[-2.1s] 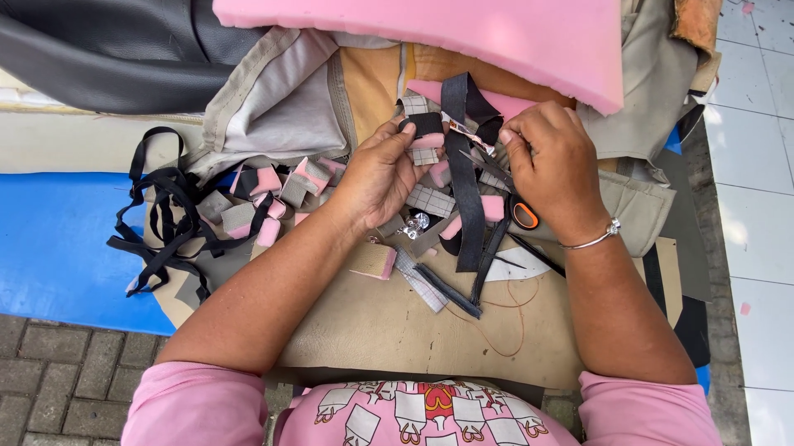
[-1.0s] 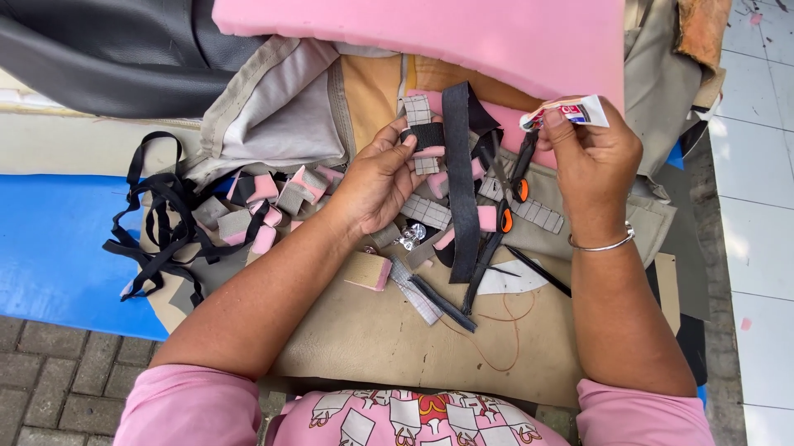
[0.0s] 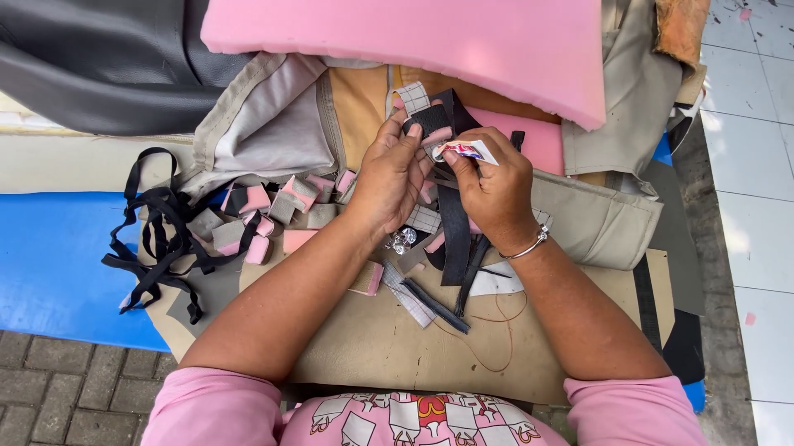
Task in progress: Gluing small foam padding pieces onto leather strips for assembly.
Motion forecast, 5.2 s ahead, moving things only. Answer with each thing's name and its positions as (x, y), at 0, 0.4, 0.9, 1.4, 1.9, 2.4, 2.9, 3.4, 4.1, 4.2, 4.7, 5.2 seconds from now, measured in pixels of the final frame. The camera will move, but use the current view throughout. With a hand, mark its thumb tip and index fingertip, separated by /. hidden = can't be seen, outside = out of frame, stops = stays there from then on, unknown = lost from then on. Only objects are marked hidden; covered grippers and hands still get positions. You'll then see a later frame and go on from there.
pink foam pad with black leather wrap: (429, 123) (428, 129) (426, 126) (429, 132) (427, 129) (433, 134) (432, 137) (439, 142) (442, 143) (441, 147) (445, 156) (447, 156)
small white glue tube: (466, 150) (466, 155) (471, 149) (500, 140) (480, 175) (472, 179) stops
left hand: (418, 130)/(413, 108) (419, 132)/(419, 109) (415, 128)/(417, 106) (416, 133)/(423, 117) (413, 128)/(418, 114) (417, 132)/(428, 119) (421, 135)/(431, 122) (427, 140)/(430, 128) (446, 157)/(436, 128) (441, 164)/(437, 128) (437, 172)/(448, 132) (436, 169)/(448, 136)
right hand: (449, 144)/(450, 145) (456, 147)/(459, 148) (457, 139)/(463, 142) (497, 144)/(514, 128) (516, 180)/(491, 165) (450, 178)/(464, 136) (434, 172)/(455, 134) (446, 154)/(460, 137) (460, 147)/(463, 131) (466, 145)/(467, 127) (467, 144)/(478, 105) (465, 146)/(482, 103)

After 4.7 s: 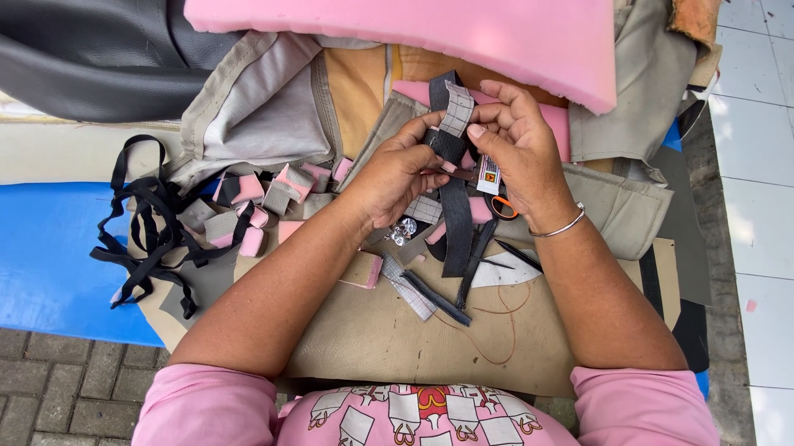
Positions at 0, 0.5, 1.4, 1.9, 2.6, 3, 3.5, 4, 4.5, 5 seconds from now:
pink foam pad with black leather wrap: (448, 142) (450, 142) (438, 140) (431, 137) (427, 132) (425, 133) (434, 142) (435, 147) (439, 152) (439, 155)
orange and black scissors: (484, 192) (484, 192) (485, 184) (486, 196) (489, 162) (472, 171) (463, 160) (463, 161) (467, 165) (468, 166)
left hand: (440, 159)/(451, 117) (438, 156)/(451, 120) (428, 153)/(447, 114) (422, 135)/(437, 112) (423, 127)/(432, 104) (421, 125)/(430, 100) (436, 137)/(442, 115) (438, 143)/(445, 120) (445, 147)/(451, 123) (448, 148)/(453, 124)
right hand: (471, 129)/(484, 87) (469, 131)/(488, 85) (506, 217)/(508, 173) (509, 229)/(504, 168) (501, 200)/(488, 172) (483, 197)/(470, 177) (469, 184)/(457, 168) (467, 191)/(458, 176) (466, 194)/(459, 182) (467, 196)/(462, 186)

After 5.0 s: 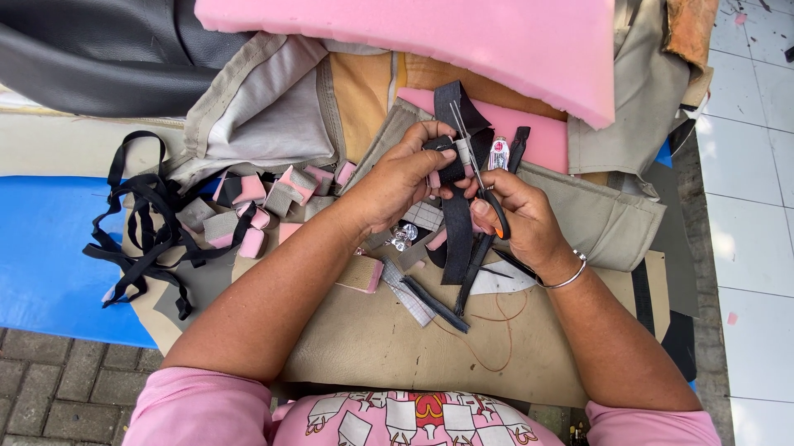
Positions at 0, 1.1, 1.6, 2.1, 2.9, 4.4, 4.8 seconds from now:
pink foam pad with black leather wrap: (444, 162) (446, 167) (447, 169) (409, 118) (425, 132) (439, 151) (439, 147)
small white glue tube: (499, 155) (499, 155) (499, 155) (499, 155) hidden (487, 135) (496, 130)
orange and black scissors: (478, 175) (479, 174) (484, 173) (448, 222) (472, 181) (469, 211) (469, 211)
left hand: (454, 156)/(458, 132) (455, 163)/(461, 141) (454, 167)/(462, 146) (402, 107)/(403, 91) (421, 118)/(439, 106) (442, 141)/(455, 123) (439, 139)/(453, 120)
right hand: (471, 203)/(465, 194) (474, 202)/(467, 193) (475, 200)/(470, 186) (469, 239)/(460, 180) (512, 154)/(510, 146) (466, 124)/(473, 124) (475, 119)/(480, 121)

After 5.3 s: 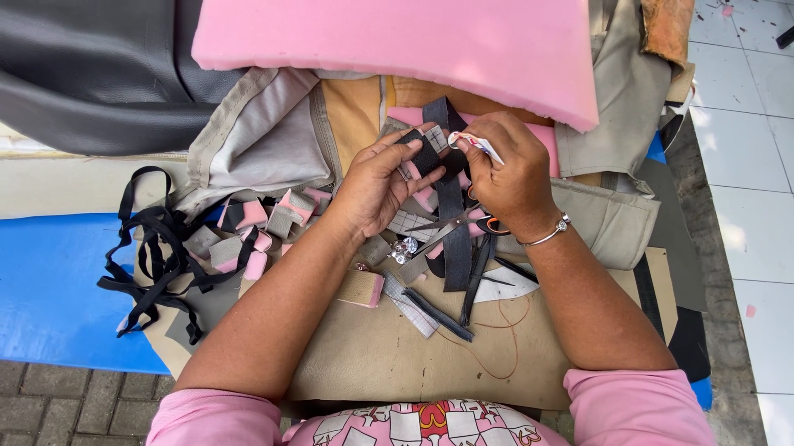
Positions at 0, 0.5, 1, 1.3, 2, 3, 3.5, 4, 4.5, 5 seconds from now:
pink foam pad with black leather wrap: (422, 152) (421, 151) (417, 147) (415, 148) (424, 152) (436, 151) (440, 148) (438, 146) (443, 150) (439, 143)
small white glue tube: (479, 145) (509, 120) (472, 150) stops
left hand: (420, 144)/(432, 124) (418, 144)/(433, 121) (411, 142)/(428, 116) (409, 140)/(426, 117) (408, 130)/(426, 121) (434, 164)/(431, 136) (426, 144)/(430, 126) (444, 167)/(431, 123) (445, 170)/(438, 132) (432, 153)/(425, 122)
right hand: (460, 133)/(465, 135) (508, 139)/(517, 108) (458, 158)/(437, 125) (449, 166)/(426, 133) (421, 172)/(434, 133) (438, 176)/(444, 122) (453, 160)/(444, 107) (442, 164)/(443, 121) (444, 165)/(449, 127) (461, 163)/(453, 112)

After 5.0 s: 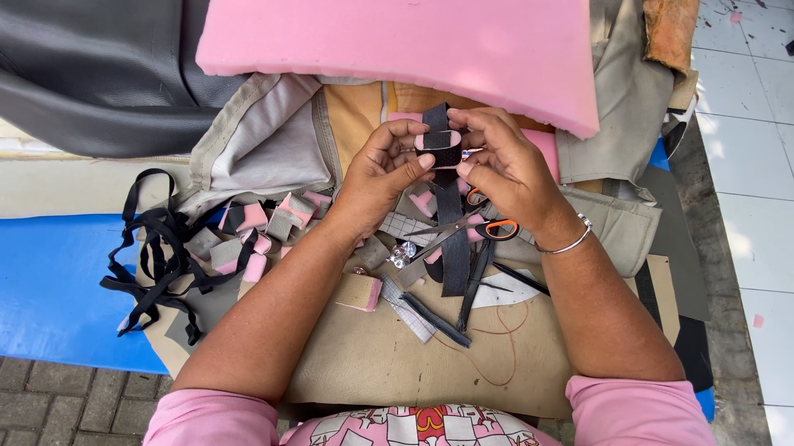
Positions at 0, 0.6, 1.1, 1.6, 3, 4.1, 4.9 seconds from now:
pink foam pad with black leather wrap: (438, 149) (439, 153) (438, 156) (434, 169) (429, 170) (367, 135) (366, 143)
small white glue tube: (468, 155) (468, 155) (468, 155) hidden hidden (449, 161) (444, 165)
left hand: (431, 158)/(424, 128) (440, 168)/(425, 126) (429, 154)/(428, 132) (438, 166)/(436, 144) (441, 164)/(433, 146) (383, 140)/(360, 96) (417, 215)/(419, 191)
right hand: (460, 169)/(452, 119) (441, 170)/(444, 116) (440, 171)/(446, 111) (422, 189)/(426, 145) (417, 185)/(421, 149) (455, 172)/(447, 148) (461, 156)/(456, 151)

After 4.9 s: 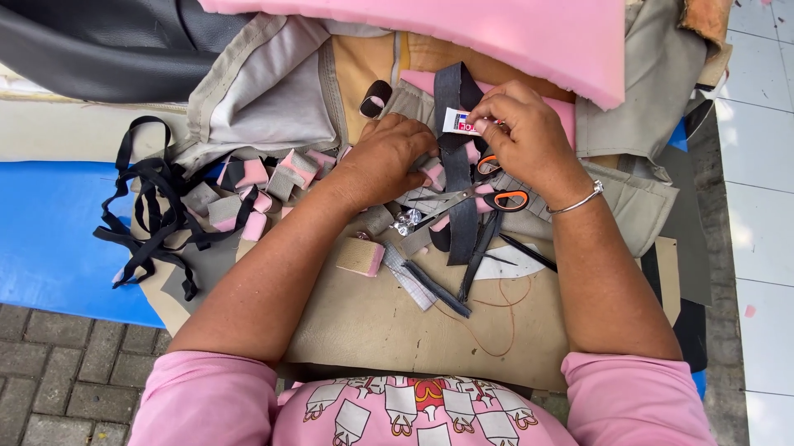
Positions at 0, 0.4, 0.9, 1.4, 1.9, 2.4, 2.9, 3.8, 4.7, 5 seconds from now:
small white glue tube: (464, 123) (467, 99) (479, 112) (498, 122) stops
orange and black scissors: (466, 195) (466, 195) (466, 195) (480, 185) (475, 185) (503, 153) (497, 126) (497, 126) (497, 126) hidden
beige-faced pink foam pad: (360, 256) (360, 256) (360, 256) (360, 256) (360, 256) (360, 256) (363, 255) (421, 132) (413, 134) (393, 115)
crumpled silver foil piece: hidden hidden hidden hidden hidden hidden hidden (430, 138) (434, 143) (454, 143)
grey-faced pink foam pad: (433, 172) (431, 147) (439, 144) (435, 157) (432, 170) (428, 182) stops
small pink foam block: (484, 198) (484, 198) (484, 198) (484, 198) (484, 198) (508, 176) (532, 154) stops
short grid-backed leather strip: hidden (468, 112) (478, 158) (471, 164) (463, 170) (463, 170) (463, 170) hidden hidden hidden
left hand: (424, 183)/(428, 158) (424, 163)/(425, 133) (438, 157)/(446, 116) (467, 200)/(466, 172) (447, 153)/(444, 143) (412, 112)/(416, 99) (359, 283)/(379, 245) (412, 134)/(429, 104) (406, 127)/(422, 110) (382, 108)/(402, 90)
right hand: (476, 122)/(470, 116) (480, 103)/(479, 103) (486, 126)/(469, 114) (490, 218)/(485, 153) (507, 198)/(501, 154) (569, 136)/(541, 111) (537, 153)/(511, 145) (428, 149)/(425, 110) (423, 143)/(429, 129) (436, 143)/(446, 133)

